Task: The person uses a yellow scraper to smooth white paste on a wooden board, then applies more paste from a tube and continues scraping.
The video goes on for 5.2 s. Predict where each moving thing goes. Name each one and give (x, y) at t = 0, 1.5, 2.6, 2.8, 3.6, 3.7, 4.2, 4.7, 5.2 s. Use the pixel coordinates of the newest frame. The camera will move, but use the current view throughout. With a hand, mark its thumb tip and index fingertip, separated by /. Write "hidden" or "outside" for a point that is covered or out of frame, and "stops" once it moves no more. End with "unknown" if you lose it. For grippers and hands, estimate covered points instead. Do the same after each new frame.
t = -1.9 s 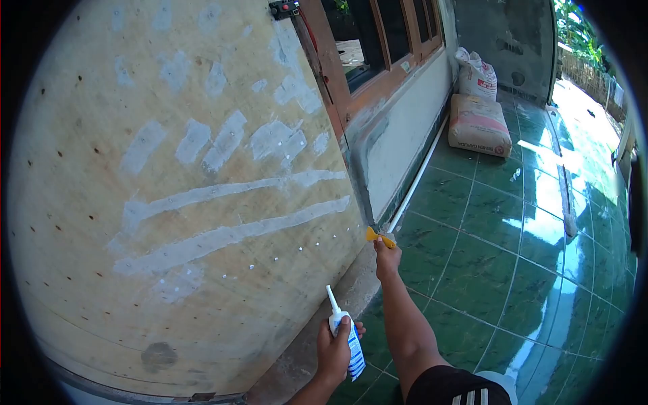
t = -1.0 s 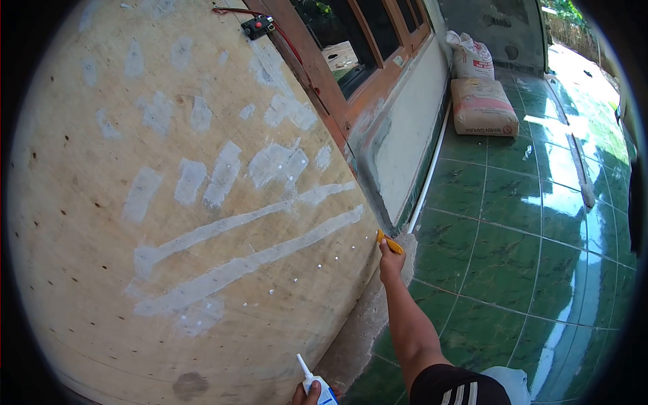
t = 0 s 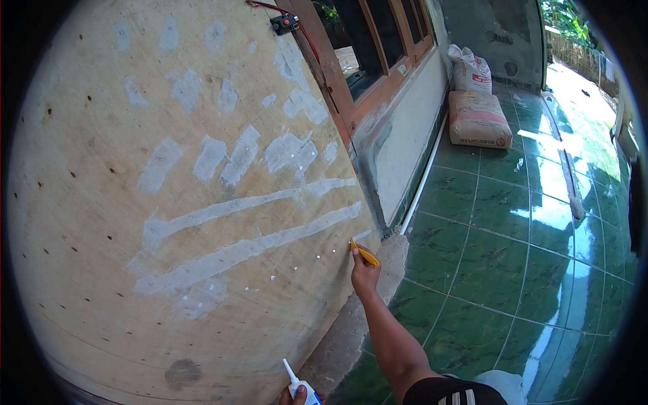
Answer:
yellow plastic scraper: (363, 253) (257, 315) (382, 237) (379, 239) (298, 287) (270, 296) (365, 248) (384, 240) (355, 255)
white and blue paste tube with nozzle: (304, 394) outside (312, 385) (307, 390) outside outside (309, 395) (310, 387) (306, 398)
left hand: (300, 387)/(303, 385) (299, 387)/(307, 389) (304, 375)/(309, 375) (298, 381)/(303, 382) (294, 392)/(300, 391) (295, 390)/(299, 390) (300, 382)/(302, 381) (305, 377)/(306, 377) (299, 387)/(300, 389)
right hand: (355, 249)/(355, 245) (248, 308)/(249, 296) (375, 234)/(375, 232) (371, 235)/(372, 232) (288, 281)/(292, 270) (265, 292)/(267, 280) (356, 243)/(357, 239) (378, 236)/(378, 234) (347, 250)/(349, 245)

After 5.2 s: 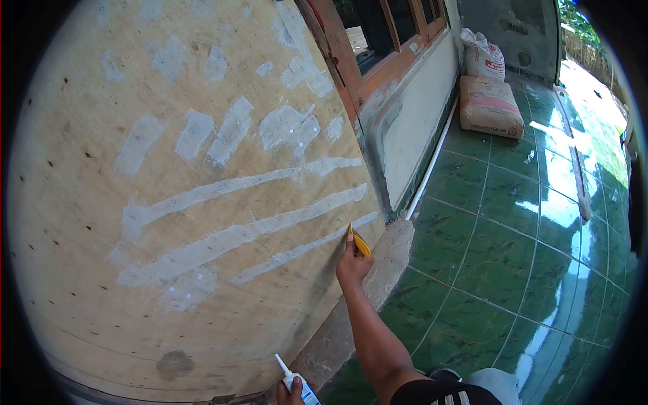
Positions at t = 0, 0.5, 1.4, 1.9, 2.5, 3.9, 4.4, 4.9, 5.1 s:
yellow plastic scraper: (358, 241) (230, 317) (252, 317) (259, 312) (363, 242) (282, 291) (245, 299) (311, 322) (295, 302)
white and blue paste tube with nozzle: (302, 390) outside (302, 393) (318, 388) (325, 376) (305, 378) (305, 401) outside outside
left hand: (294, 379)/(296, 379) (297, 380)/(293, 378) (294, 378)/(296, 377) (309, 364)/(298, 365) (321, 366)/(321, 367) (309, 379)/(311, 378) (330, 382)/(330, 379) outside outside
right hand: (350, 235)/(352, 230) (221, 309)/(221, 292) (240, 308)/(240, 295) (256, 299)/(254, 286) (355, 238)/(354, 231) (265, 285)/(271, 274) (230, 295)/(235, 281) (294, 318)/(297, 307) (280, 300)/(282, 286)

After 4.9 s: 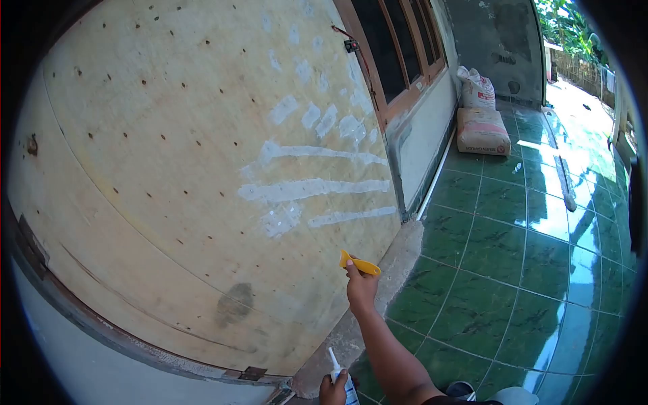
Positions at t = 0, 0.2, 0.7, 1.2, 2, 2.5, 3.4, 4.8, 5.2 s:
yellow plastic scraper: (359, 264) (353, 238) (282, 262) (312, 219) (288, 262) (304, 250) (305, 241) (297, 246) (288, 246)
white and blue paste tube with nozzle: (345, 386) (340, 386) (330, 380) (329, 385) (325, 384) (325, 384) (327, 384) (337, 384) (334, 384)
left hand: (341, 371)/(344, 373) (336, 373)/(338, 374) (330, 371)/(323, 372) (324, 373)/(329, 375) (320, 372)/(325, 377) (322, 372)/(326, 376) (324, 373)/(327, 377) (331, 373)/(329, 377) (332, 373)/(328, 376)
right hand: (348, 259)/(348, 254) (343, 235)/(343, 228) (281, 256)/(282, 237) (304, 220)/(303, 209) (289, 257)/(287, 242) (297, 243)/(295, 236) (302, 233)/(300, 225) (287, 239)/(285, 222) (283, 238)/(280, 224)

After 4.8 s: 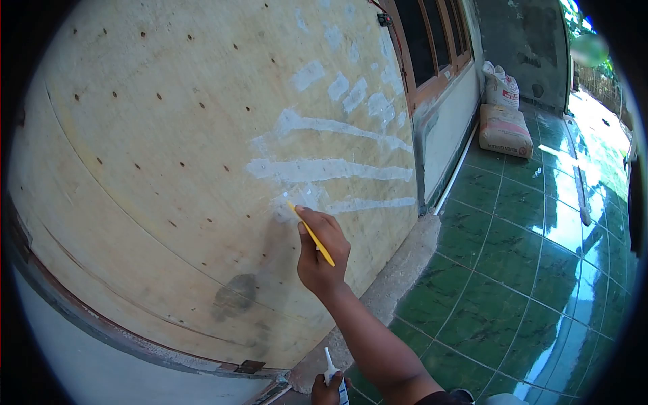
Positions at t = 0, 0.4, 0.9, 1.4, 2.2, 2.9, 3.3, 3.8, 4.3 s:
yellow plastic scraper: (313, 237) (303, 236) (305, 246) (336, 229) (304, 237) (340, 285) (378, 285) (356, 252) (365, 245)
right hand: (302, 227)/(301, 207) (297, 226)/(295, 209) (300, 230)/(298, 215) (325, 222)/(324, 208) (295, 225)/(292, 206) (335, 284)/(331, 276) (370, 284)/(372, 279) (345, 250)/(350, 238) (353, 245)/(354, 236)

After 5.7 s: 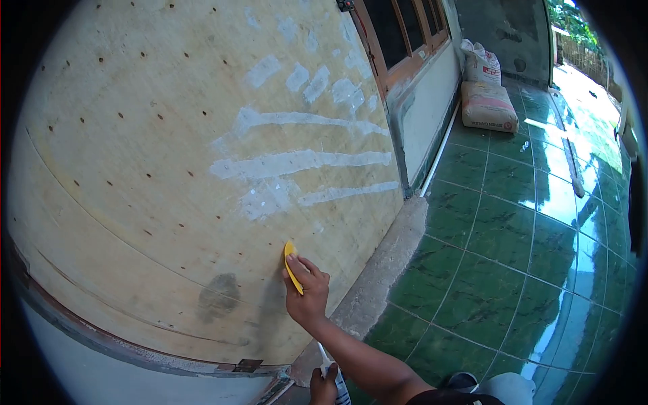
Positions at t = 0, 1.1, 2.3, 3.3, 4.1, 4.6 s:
yellow plastic scraper: (292, 268) (355, 310) (354, 304) stops
white and blue paste tube with nozzle: (336, 381) (337, 379) (345, 359) (408, 248) (412, 233) (411, 231)
left hand: (329, 364)/(331, 368) (336, 363)/(336, 366) (344, 339)/(349, 346) (408, 231)/(409, 238) (409, 216)/(413, 223) (408, 215)/(412, 223)
right hand: (290, 271)/(294, 255) (356, 320)/(354, 303) (388, 340)/(393, 339) (413, 238)/(406, 254) (415, 226)/(412, 236) (413, 223)/(413, 233)

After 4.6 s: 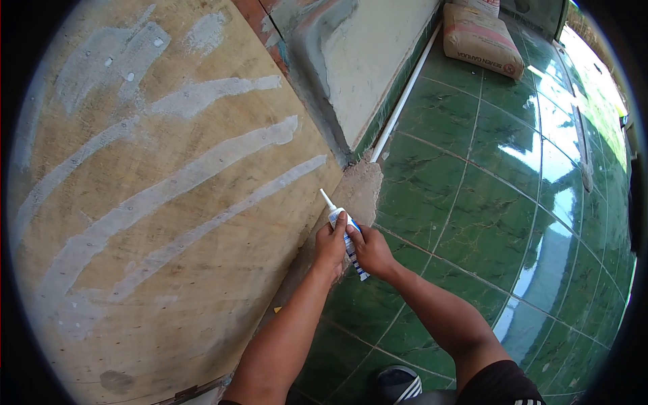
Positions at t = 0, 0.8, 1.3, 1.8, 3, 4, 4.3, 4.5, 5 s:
right hand: (350, 227)/(351, 234) (348, 225)/(352, 234) (354, 224)/(357, 221) (349, 226)/(353, 228) (347, 230)/(352, 230) (347, 233)/(352, 242) (346, 233)/(352, 241) (346, 233)/(353, 242) (347, 230)/(357, 237)

